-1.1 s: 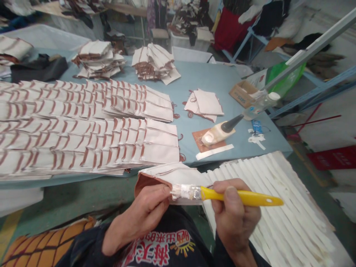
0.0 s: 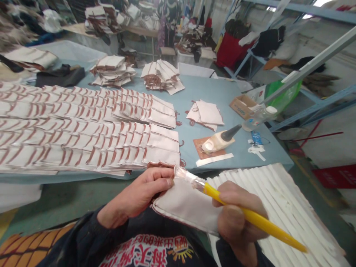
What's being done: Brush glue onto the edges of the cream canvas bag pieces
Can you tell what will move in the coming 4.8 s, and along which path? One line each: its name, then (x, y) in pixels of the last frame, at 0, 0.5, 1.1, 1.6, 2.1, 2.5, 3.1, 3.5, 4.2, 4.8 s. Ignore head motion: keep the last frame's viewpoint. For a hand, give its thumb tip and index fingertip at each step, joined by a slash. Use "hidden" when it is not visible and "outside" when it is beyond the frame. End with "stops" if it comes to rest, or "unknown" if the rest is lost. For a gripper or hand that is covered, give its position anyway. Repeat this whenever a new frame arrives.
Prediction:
yellow-handled glue brush: (236, 208) (210, 177) (234, 193) (218, 177) (223, 163) (251, 193) (225, 209) (227, 199) (245, 214) (226, 215)
cream canvas bag piece with brown lining: (185, 200) (178, 204) (175, 206) (169, 201) (180, 191) (178, 187) (175, 180) (184, 189) (189, 207) (179, 211)
left hand: (181, 184)/(179, 191) (182, 193)/(177, 200) (174, 192)/(175, 198) (167, 187)/(174, 198) (177, 216)/(171, 227) unknown
right hand: (224, 198)/(215, 196) (211, 178)/(206, 173) (226, 189)/(216, 180) (211, 173)/(206, 168) (220, 158)/(212, 160) (245, 179)/(233, 185) (221, 198)/(211, 203) (225, 192)/(214, 201) (232, 201)/(219, 203) (220, 205)/(207, 205)

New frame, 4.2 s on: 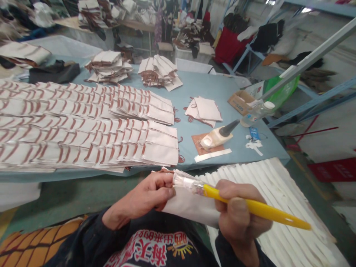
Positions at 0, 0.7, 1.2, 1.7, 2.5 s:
yellow-handled glue brush: (240, 202) (222, 204) (208, 172) (205, 220) (229, 199)
cream canvas bag piece with brown lining: (186, 199) (177, 203) (172, 196) (170, 192) (154, 175)
left hand: (179, 194)/(176, 200) (172, 197)/(171, 201) (167, 192)/(165, 194) (160, 182)/(166, 183) (151, 190)/(149, 208)
right hand: (228, 191)/(216, 193) (216, 194)/(204, 195) (204, 171)/(200, 164) (193, 215)/(185, 208) (215, 186)/(206, 187)

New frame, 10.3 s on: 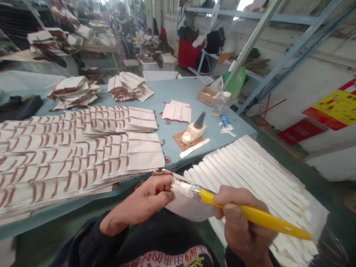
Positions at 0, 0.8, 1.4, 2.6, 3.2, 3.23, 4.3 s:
yellow-handled glue brush: (239, 209) (217, 213) (232, 230) (218, 206) (226, 202) (228, 202) (211, 192)
cream canvas bag piece with brown lining: (186, 199) (179, 212) (179, 202) (177, 174) (172, 177) (172, 178) (180, 202)
left hand: (180, 200)/(177, 207) (171, 207)/(172, 211) (167, 197)/(164, 202) (165, 194)/(170, 205) (165, 195)/(169, 206) (165, 195)/(169, 206) (176, 199)/(165, 207)
right hand: (222, 199)/(211, 201) (206, 211)/(199, 210) (210, 212)/(203, 210) (207, 204)/(199, 205) (213, 192)/(209, 196) (212, 192)/(208, 196) (199, 185)/(194, 189)

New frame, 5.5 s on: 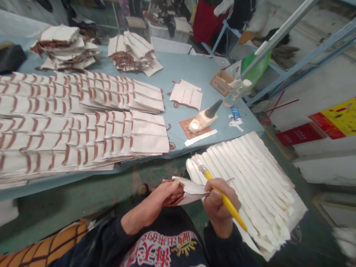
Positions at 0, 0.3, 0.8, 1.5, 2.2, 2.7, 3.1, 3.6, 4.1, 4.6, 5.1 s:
yellow-handled glue brush: (219, 191) (214, 209) (261, 198) (232, 209) (230, 197) (241, 202) (256, 180) (257, 212) (284, 225) (264, 211) (239, 173)
cream canvas bag piece with brown lining: (186, 191) (184, 190) (176, 168) (176, 168) (182, 170) (187, 181) (193, 189) (198, 212) (205, 215) (201, 214) (195, 204)
left hand: (184, 184)/(189, 199) (190, 179)/(186, 187) (178, 172)/(173, 182) (170, 187)/(170, 200) (175, 186)/(172, 202) (186, 185)/(187, 198) (190, 188)/(185, 196) (194, 201)/(183, 205) (199, 205)/(189, 207) (193, 208)/(185, 218) (185, 236)/(187, 250)
right hand: (213, 189)/(207, 185) (203, 205)/(198, 196) (256, 190)/(236, 188) (218, 200)/(208, 202) (227, 184)/(214, 193) (233, 187)/(217, 194) (263, 170)/(239, 176) (251, 204)/(230, 198) (263, 208)/(241, 205) (265, 204)/(241, 202) (231, 172)/(219, 165)

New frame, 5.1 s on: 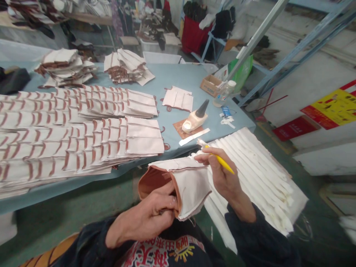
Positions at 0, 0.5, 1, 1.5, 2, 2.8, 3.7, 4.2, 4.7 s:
yellow-handled glue brush: (216, 156) (208, 168) (259, 187) (235, 184) (223, 173) (231, 200) (203, 142) (198, 146) (216, 155)
cream canvas bag piece with brown lining: (179, 187) (188, 192) (173, 180) (182, 190) (182, 188) (173, 162) (175, 165) (176, 163) (177, 166)
left hand: (171, 216)/(172, 226) (184, 198)/(170, 199) (182, 176)/(172, 185) (179, 178)/(172, 186) (178, 180)/(169, 186) (168, 176)/(168, 190) (172, 184)/(179, 193) (175, 172)/(173, 175) unknown
right hand: (208, 156)/(200, 153) (200, 167)/(195, 162) (256, 176)/(234, 183) (223, 175)/(212, 177) (217, 171)/(205, 171) (216, 190)/(204, 194) (199, 142)/(194, 140) (196, 145)/(189, 142) (211, 149)/(203, 155)

